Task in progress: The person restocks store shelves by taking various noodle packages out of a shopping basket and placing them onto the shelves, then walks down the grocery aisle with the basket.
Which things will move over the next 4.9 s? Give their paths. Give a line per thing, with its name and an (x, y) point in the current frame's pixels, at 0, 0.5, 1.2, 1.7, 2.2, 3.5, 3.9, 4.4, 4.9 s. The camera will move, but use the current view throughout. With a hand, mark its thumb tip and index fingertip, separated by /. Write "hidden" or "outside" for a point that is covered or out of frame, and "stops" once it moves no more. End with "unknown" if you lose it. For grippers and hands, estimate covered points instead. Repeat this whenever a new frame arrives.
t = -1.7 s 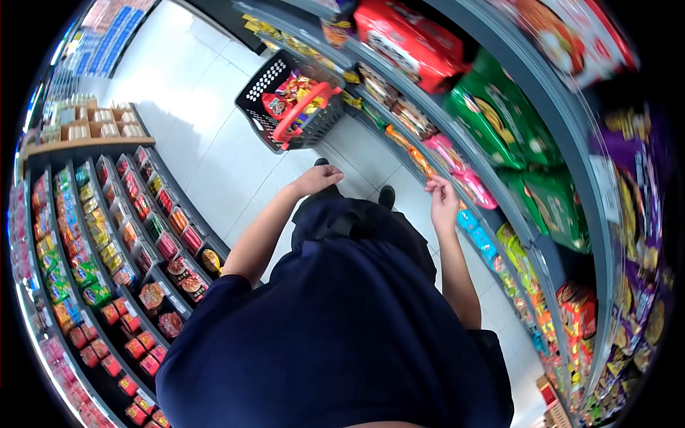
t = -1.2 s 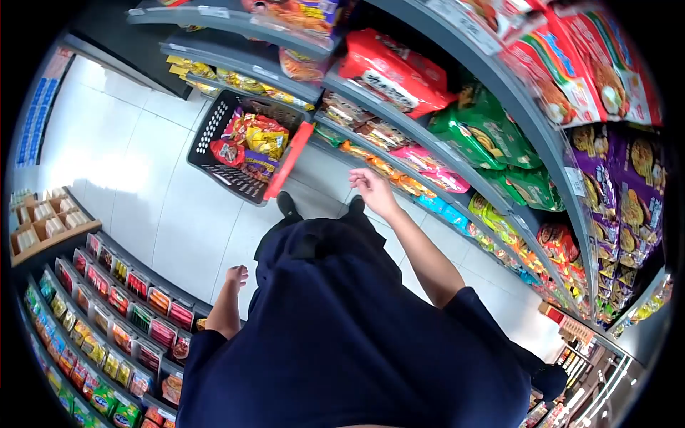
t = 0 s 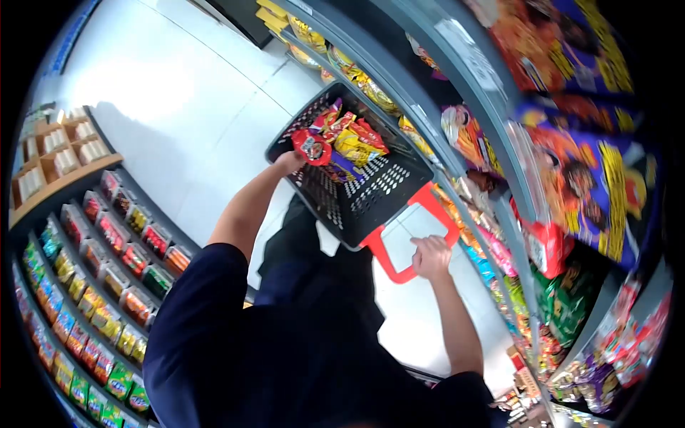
black shopping basket with red handle: (351, 166) (347, 163) (353, 170) (335, 168) (335, 168) (335, 168) (335, 168) (346, 168) (344, 165)
red noodle multipack: (310, 147) (314, 150) (321, 161) (396, 295) (453, 313) (569, 272) stops
left hand: (302, 158)/(303, 161) (304, 144)/(305, 141) (305, 162)/(306, 162) (375, 310)/(382, 302) (452, 301)/(446, 271) (582, 259)/(585, 230) (427, 282)/(425, 270) (327, 226)/(327, 225) (296, 182)/(287, 187)
right hand: (420, 250)/(415, 242) (420, 247)/(411, 237) (425, 253)/(422, 244) (396, 297)/(430, 261) (474, 329)/(471, 312) (572, 294)/(578, 283) (498, 284)/(507, 273) (411, 237)/(415, 236) (418, 232)/(417, 238)

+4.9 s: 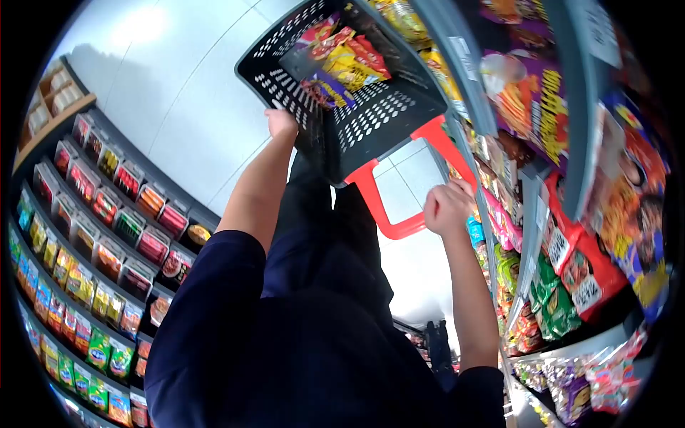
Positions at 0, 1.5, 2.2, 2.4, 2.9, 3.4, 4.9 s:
black shopping basket with red handle: (342, 94) (340, 92) (342, 83) (343, 79) (345, 90) (333, 81) (302, 11)
blue-violet and black noodle bag: (326, 91) (326, 91) (326, 91) (326, 91) (326, 91) (326, 91) (313, 42)
left hand: (281, 109)/(270, 115) (280, 107)/(269, 113) (283, 113)/(273, 119) (283, 113)/(273, 118) (298, 132)/(289, 139) (285, 122)/(275, 129) (233, 55)/(254, 59)
right hand: (437, 194)/(435, 201) (430, 196)/(427, 198) (435, 204)/(431, 203) (437, 206)/(432, 204) (446, 211)/(443, 211) (436, 207)/(430, 207) (371, 120)/(380, 97)

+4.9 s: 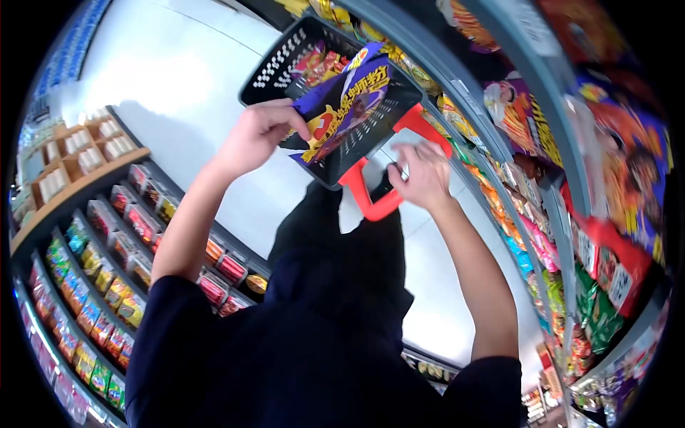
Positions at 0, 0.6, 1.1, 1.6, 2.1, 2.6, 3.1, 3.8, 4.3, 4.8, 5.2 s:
black shopping basket with red handle: (326, 98) (269, 253) (269, 253) (269, 253) (269, 253) (269, 253) (269, 253) (288, 72) (304, 76) (303, 72) (300, 65)
blue-violet and black noodle bag: (342, 110) outside (476, 354) hidden hidden hidden hidden hidden hidden hidden hidden
left hand: (287, 132)/(302, 134) outside unknown
right hand: (395, 168)/(399, 149) (429, 150)/(410, 127) (509, 347)/(541, 299) unknown

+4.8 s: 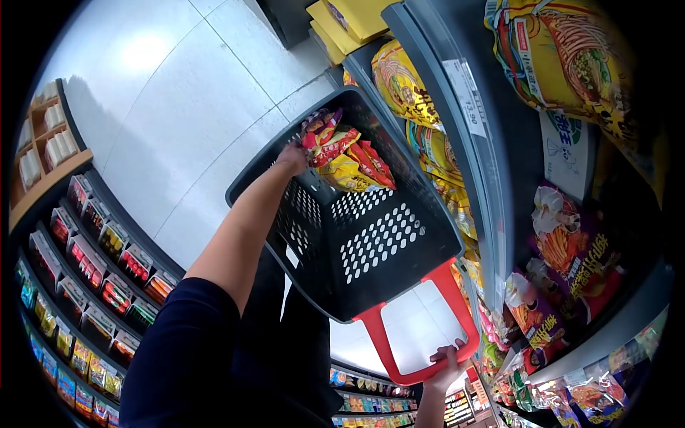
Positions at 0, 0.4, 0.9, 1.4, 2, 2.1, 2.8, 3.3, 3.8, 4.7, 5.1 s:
black shopping basket with red handle: (345, 203) (358, 216) (389, 296) stops
purple and pink noodle bag: (318, 128) (317, 129) (375, 292) (435, 282) (480, 242) (485, 238) stops
left hand: (305, 159)/(308, 156) (306, 155)/(305, 152) (319, 335)/(329, 343) (270, 317)/(340, 209) (454, 290)/(448, 251) (456, 288)/(452, 249) (467, 285)/(461, 246) (461, 281)/(455, 245) (474, 254)/(459, 228) (476, 262)/(460, 238) (476, 270)/(461, 243)
right hand: (452, 348)/(458, 340) (451, 348)/(458, 342) (467, 366)/(502, 363) (477, 351)/(478, 305) (494, 293)/(502, 260) (493, 293)/(502, 261) (491, 282)/(501, 255) (489, 284)/(501, 255) stops

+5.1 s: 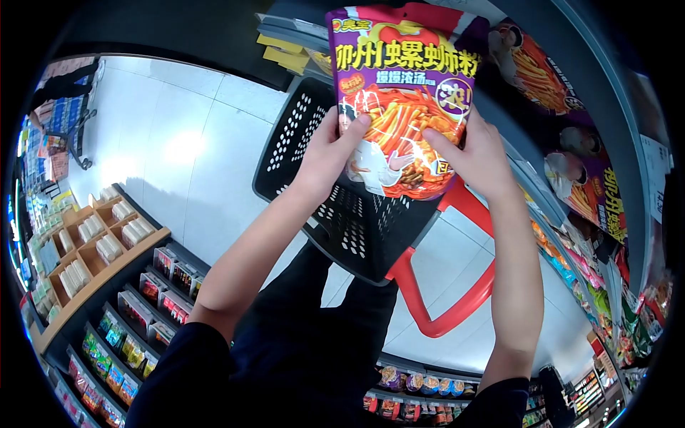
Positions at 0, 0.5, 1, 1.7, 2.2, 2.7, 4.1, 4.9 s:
purple and pink noodle bag: (405, 102) (395, 123) (371, 138) (295, 168) (310, 179) (301, 234) hidden hidden
left hand: (367, 115)/(365, 113) (345, 112)/(350, 114) (320, 116)/(364, 119) (332, 167)/(393, 185) (340, 176)/(402, 189) (343, 191)/(407, 199) outside outside
right hand: (424, 133)/(448, 109) (439, 120)/(444, 117) (411, 167)/(407, 131) (418, 138)/(414, 112) (426, 131)/(425, 116) (423, 134)/(423, 124) unknown

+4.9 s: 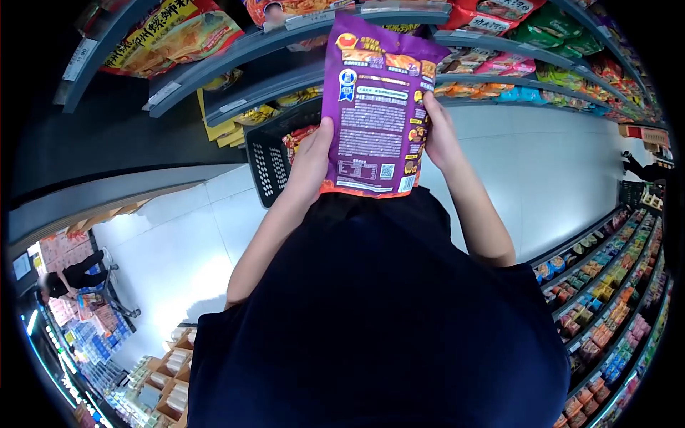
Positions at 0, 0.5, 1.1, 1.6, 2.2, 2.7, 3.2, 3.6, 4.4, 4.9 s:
purple and pink noodle bag: (377, 109) (368, 119) (373, 119) (257, 138) (338, 102) (316, 56) (325, 54) (319, 51) stops
left hand: (326, 115)/(348, 125) (318, 122)/(342, 133) (319, 134)/(326, 130) (276, 158)/(270, 147) (313, 120)/(307, 86) (290, 57)/(289, 58) (297, 49)/(294, 51) (287, 177)/(289, 179) (299, 186)/(303, 186) (302, 151)/(297, 143)
right hand: (429, 92)/(409, 95) (416, 113)/(394, 118) (415, 107)/(403, 110) (297, 187)/(284, 153) (352, 111)/(348, 94) (335, 44)/(337, 42) (348, 46)/(349, 45) (360, 50)/(351, 47) (357, 93)/(362, 92) (364, 91)/(362, 105)

